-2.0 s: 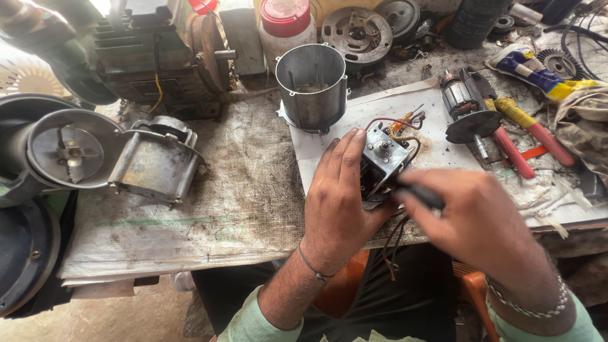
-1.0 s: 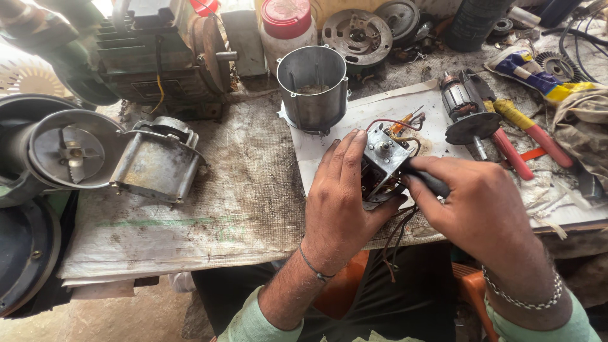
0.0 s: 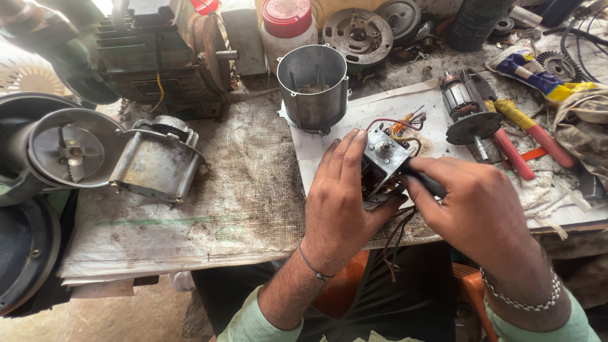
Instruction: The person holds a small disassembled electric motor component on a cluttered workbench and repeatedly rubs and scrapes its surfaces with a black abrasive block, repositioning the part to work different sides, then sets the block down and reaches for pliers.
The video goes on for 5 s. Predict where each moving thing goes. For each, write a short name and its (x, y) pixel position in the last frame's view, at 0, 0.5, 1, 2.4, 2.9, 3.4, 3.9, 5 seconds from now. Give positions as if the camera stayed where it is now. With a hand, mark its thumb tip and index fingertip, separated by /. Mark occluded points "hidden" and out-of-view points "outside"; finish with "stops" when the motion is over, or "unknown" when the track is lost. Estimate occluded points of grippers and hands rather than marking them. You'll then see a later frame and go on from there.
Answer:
black abrasive block: (427, 182) (429, 185) (428, 190) (422, 199) (427, 190) (430, 187) (426, 199) (427, 202)
right hand: (410, 182)/(412, 161) (411, 186)/(413, 168) (409, 192)/(408, 169) (406, 202)/(405, 181) (412, 191)/(413, 171) (414, 189)/(414, 170) (401, 205)/(400, 186) (403, 208)/(400, 190)

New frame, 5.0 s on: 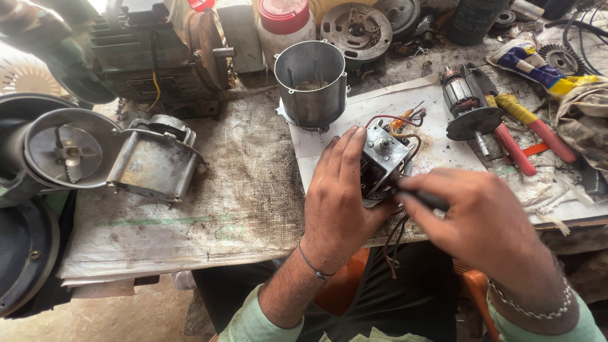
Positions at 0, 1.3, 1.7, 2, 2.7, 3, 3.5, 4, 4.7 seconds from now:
black abrasive block: (427, 199) (422, 202) (428, 180) (426, 178) (429, 181) (425, 187) (426, 182) (427, 180) (424, 193)
right hand: (404, 205)/(401, 187) (401, 206)/(397, 185) (412, 184)/(412, 165) (410, 179)/(412, 159) (411, 183)/(412, 161) (407, 191)/(407, 170) (410, 181)/(412, 161) (412, 182)/(413, 162) (402, 199)/(400, 181)

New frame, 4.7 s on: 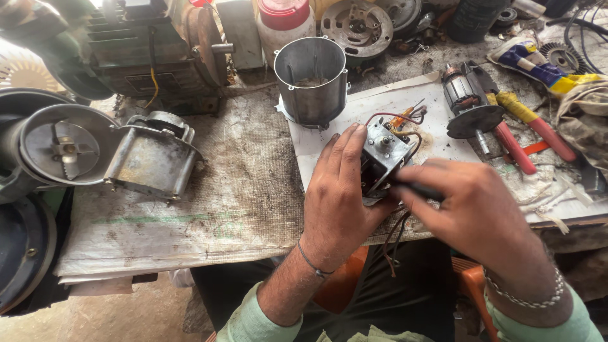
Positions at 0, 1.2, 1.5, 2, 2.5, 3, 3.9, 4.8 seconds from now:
small electric motor with wires: (383, 157) (385, 156) (384, 157) (383, 156) (359, 141) (362, 139) (386, 155) (386, 156)
black abrasive block: (424, 191) (428, 190) (424, 200) (444, 192) (458, 192) (476, 178) (459, 173) (439, 178)
left hand: (395, 198)/(360, 125) (399, 195)/(360, 124) (397, 198)/(360, 124) (400, 198)/(361, 122) (388, 177)/(320, 122) (392, 177)/(325, 121) (407, 193)/(359, 126) (402, 196)/(363, 131)
right hand: (402, 197)/(399, 179) (414, 189)/(410, 170) (405, 203)/(399, 179) (425, 199)/(420, 175) (439, 203)/(436, 173) (454, 182)/(457, 155) (442, 176)/(438, 146) (419, 176)/(409, 148)

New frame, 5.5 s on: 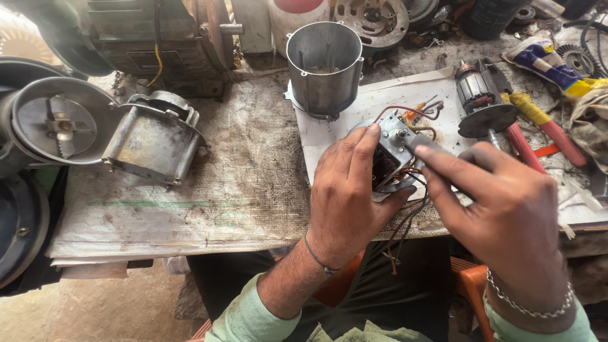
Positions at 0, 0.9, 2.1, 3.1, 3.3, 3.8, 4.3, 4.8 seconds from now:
black abrasive block: (447, 174) (445, 165) (443, 163) (442, 162) (444, 160) (439, 159) (438, 156) (445, 153)
right hand: (431, 171)/(425, 142) (431, 183)/(423, 151) (435, 192)/(423, 158) (432, 189)/(420, 155) (434, 187)/(425, 153) (432, 185)/(424, 153) (431, 178)/(424, 150) (435, 178)/(427, 147)

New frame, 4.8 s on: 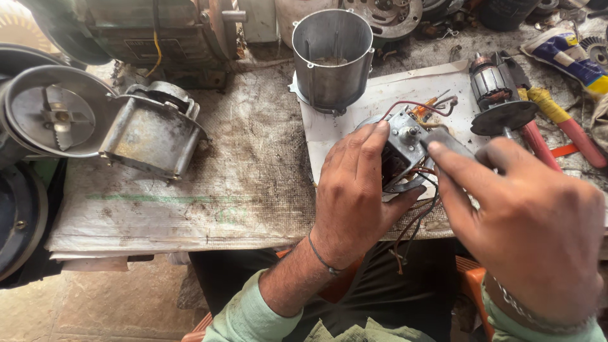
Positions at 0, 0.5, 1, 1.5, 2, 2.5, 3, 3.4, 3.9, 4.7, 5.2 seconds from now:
black abrasive block: (456, 152) (459, 152) (454, 142) (450, 148) (450, 154) (451, 150) (469, 149) (441, 152) (436, 160) (448, 170) (436, 169)
left hand: (418, 192)/(382, 122) (417, 194)/(384, 123) (417, 193)/(384, 122) (417, 192)/(383, 122) (424, 185)/(381, 116) (408, 177)/(383, 118) (401, 172)/(375, 110) (412, 171)/(371, 110) (405, 170)/(375, 117) (409, 171)/(380, 117) (410, 170)/(376, 115)
right hand: (444, 177)/(437, 145) (439, 174)/(431, 139) (434, 162)/(429, 132) (440, 172)/(439, 145) (437, 178)/(431, 144) (435, 172)/(430, 140) (458, 156)/(460, 120) (437, 158)/(436, 124) (422, 158)/(421, 126) (428, 161)/(428, 126) (437, 179)/(433, 144)

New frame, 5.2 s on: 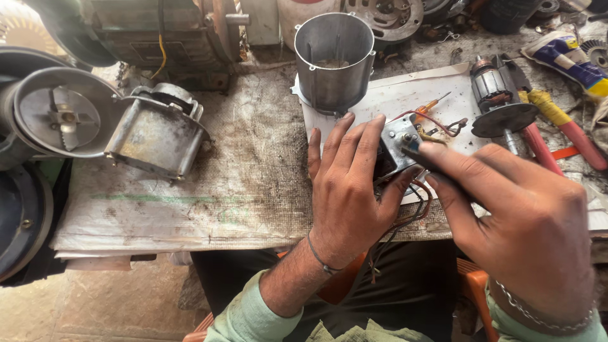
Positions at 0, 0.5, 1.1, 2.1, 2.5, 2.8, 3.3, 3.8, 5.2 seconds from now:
black abrasive block: (437, 171) (432, 168) (438, 174) (445, 177) (443, 184) (437, 182) (440, 188) (462, 184) (481, 170)
left hand: (411, 172)/(377, 117) (406, 173)/(379, 118) (408, 176)/(379, 123) (413, 178)/(379, 130) (416, 181)/(379, 133) (413, 178)/(379, 132) (417, 181)/(380, 136) (426, 185)/(377, 134) (409, 201)/(389, 112)
right hand: (438, 181)/(434, 146) (432, 169)/(418, 151) (442, 183)/(422, 156) (427, 169)/(420, 153) (430, 176)/(423, 150) (430, 182)/(420, 157) (423, 172)/(412, 144) (446, 180)/(443, 153) (471, 183)/(455, 150)

